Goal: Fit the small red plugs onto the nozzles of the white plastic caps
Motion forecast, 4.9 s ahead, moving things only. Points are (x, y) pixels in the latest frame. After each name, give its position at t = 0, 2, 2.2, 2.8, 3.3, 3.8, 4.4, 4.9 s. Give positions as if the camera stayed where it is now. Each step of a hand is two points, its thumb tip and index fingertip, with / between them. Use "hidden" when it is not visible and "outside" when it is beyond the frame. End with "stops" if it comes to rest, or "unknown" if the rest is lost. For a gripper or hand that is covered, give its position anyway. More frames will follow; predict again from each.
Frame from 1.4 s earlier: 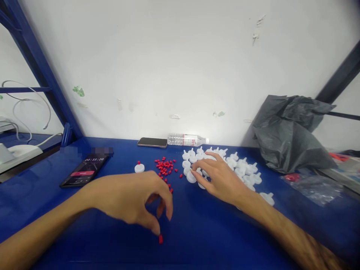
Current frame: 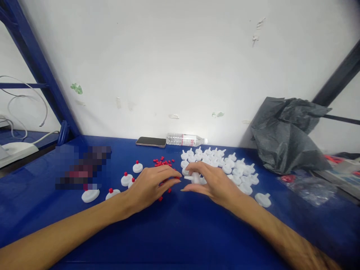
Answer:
white plastic nozzle cap: (195, 178) (182, 180) (183, 169) (143, 159) hidden hidden (143, 159) (143, 159)
small red plug: hidden hidden (174, 170) hidden hidden hidden (143, 153) (143, 153)
left hand: (178, 180)/(181, 178) (175, 176)/(174, 184) (173, 163)/(173, 169) (143, 147)/(142, 153) unknown
right hand: (185, 189)/(184, 172) (183, 185)/(171, 165) (183, 178)/(177, 156) (195, 167)/(194, 169) (196, 171)/(198, 176) (193, 169)/(189, 168) (186, 182)/(186, 168) (185, 182)/(188, 171)

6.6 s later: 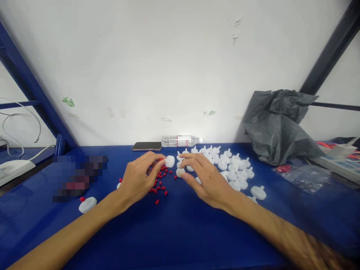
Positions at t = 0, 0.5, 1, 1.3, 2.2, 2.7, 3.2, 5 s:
white plastic nozzle cap: (169, 161) (146, 168) (143, 168) stops
white plastic nozzle cap: (181, 173) (181, 173) (181, 173) (181, 174) (183, 180) (184, 176) (183, 176) hidden
small red plug: (162, 160) (153, 161) (145, 162) (141, 162) stops
small red plug: hidden hidden hidden (175, 177) (179, 186) (176, 174) (178, 173) hidden
left hand: (163, 162)/(166, 161) (143, 163)/(143, 165) (164, 170)/(166, 170) (172, 179)/(174, 178) (179, 188)/(179, 185) (173, 173)/(177, 173) (176, 174)/(182, 173) (129, 150)/(127, 159)
right hand: (182, 174)/(180, 171) (182, 181)/(177, 176) (185, 182)/(176, 176) (185, 182)/(177, 178) (185, 182)/(182, 182) (185, 182)/(177, 175) (184, 183)/(179, 168) (188, 174)/(186, 170)

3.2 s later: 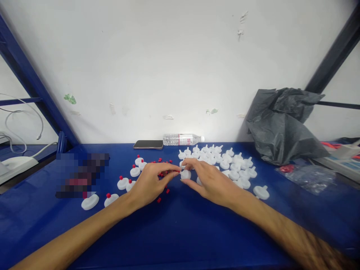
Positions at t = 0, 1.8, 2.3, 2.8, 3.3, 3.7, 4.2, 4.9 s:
white plastic nozzle cap: (185, 175) hidden (124, 164) stops
white plastic nozzle cap: hidden hidden hidden (189, 171) (184, 176) (185, 172) (184, 175) (159, 149)
small red plug: (180, 172) hidden (122, 159) stops
small red plug: hidden hidden hidden hidden hidden (179, 170) (176, 175) (155, 147)
left hand: (178, 172)/(183, 171) (130, 148)/(128, 157) (150, 163)/(152, 165) (156, 157)/(157, 160) (172, 173)/(180, 172) (173, 174)/(182, 169) (174, 175)/(175, 181) (154, 146)/(157, 148)
right hand: (185, 181)/(180, 167) (189, 172)/(187, 168) (189, 178)/(185, 172) (192, 172)/(184, 174) (190, 181)/(178, 183) (186, 180)/(180, 166) (186, 181)/(184, 177) (186, 170)/(178, 155)

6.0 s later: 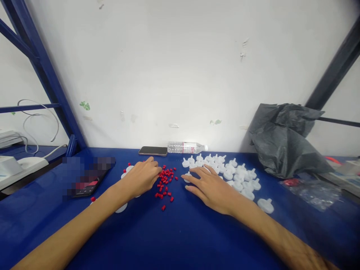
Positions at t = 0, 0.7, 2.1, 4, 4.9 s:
white plastic nozzle cap: (187, 177) (188, 181) (188, 185) hidden hidden
left hand: (157, 173)/(157, 178) (158, 170)/(158, 173) (180, 179)/(184, 181) unknown
right hand: (188, 188)/(182, 180) (190, 185)/(185, 188) (188, 190)/(183, 186) (189, 177)/(187, 168) (191, 178)/(189, 167)

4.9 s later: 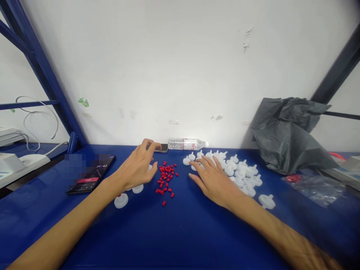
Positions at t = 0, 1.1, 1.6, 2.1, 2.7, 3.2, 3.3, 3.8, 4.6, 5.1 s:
white plastic nozzle cap: (195, 167) (191, 176) (189, 176) (187, 178) (188, 178) (187, 182) (187, 183) (179, 160) (141, 159) hidden
small red plug: hidden hidden (168, 170) (181, 177) (179, 175) (178, 179) (178, 179) (171, 159) hidden hidden
left hand: (155, 161)/(161, 151) (156, 181)/(156, 185) (164, 170)/(170, 171) (180, 177)/(182, 178) (178, 176)/(181, 176) (179, 177)/(173, 191) (179, 179)/(172, 193) (170, 158)/(173, 160) (138, 153)/(144, 153) (160, 166)/(163, 168)
right hand: (192, 174)/(189, 163) (191, 181)/(195, 174) (190, 179)/(188, 174) (186, 182)/(185, 174) (187, 183)/(185, 173) (186, 188)/(180, 180) (187, 189)/(178, 182) (187, 179)/(181, 161) (200, 167)/(195, 160) (198, 171)/(193, 168)

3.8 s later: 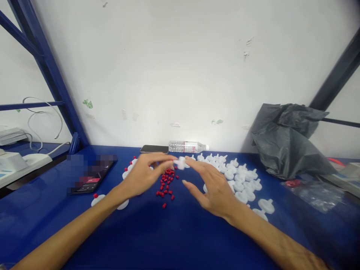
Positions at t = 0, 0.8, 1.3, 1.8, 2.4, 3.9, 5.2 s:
white plastic nozzle cap: (181, 163) (142, 161) hidden hidden hidden (144, 160) hidden
white plastic nozzle cap: hidden (202, 172) (197, 173) (197, 178) (195, 175) (188, 183) (150, 156)
small red plug: (173, 161) hidden hidden hidden hidden (143, 156) hidden
small red plug: hidden hidden hidden hidden hidden (180, 179) (148, 154)
left hand: (171, 160)/(174, 162) (140, 155)/(145, 155) (161, 168)/(164, 170) (163, 173)/(161, 174) (159, 169)/(159, 174) (179, 180)/(183, 178) (147, 154)/(151, 156)
right hand: (188, 181)/(183, 163) (200, 170)/(196, 163) (199, 174)/(193, 171) (196, 181)/(191, 179) (199, 179)/(192, 180) (192, 188)/(185, 188) (193, 183)/(186, 181)

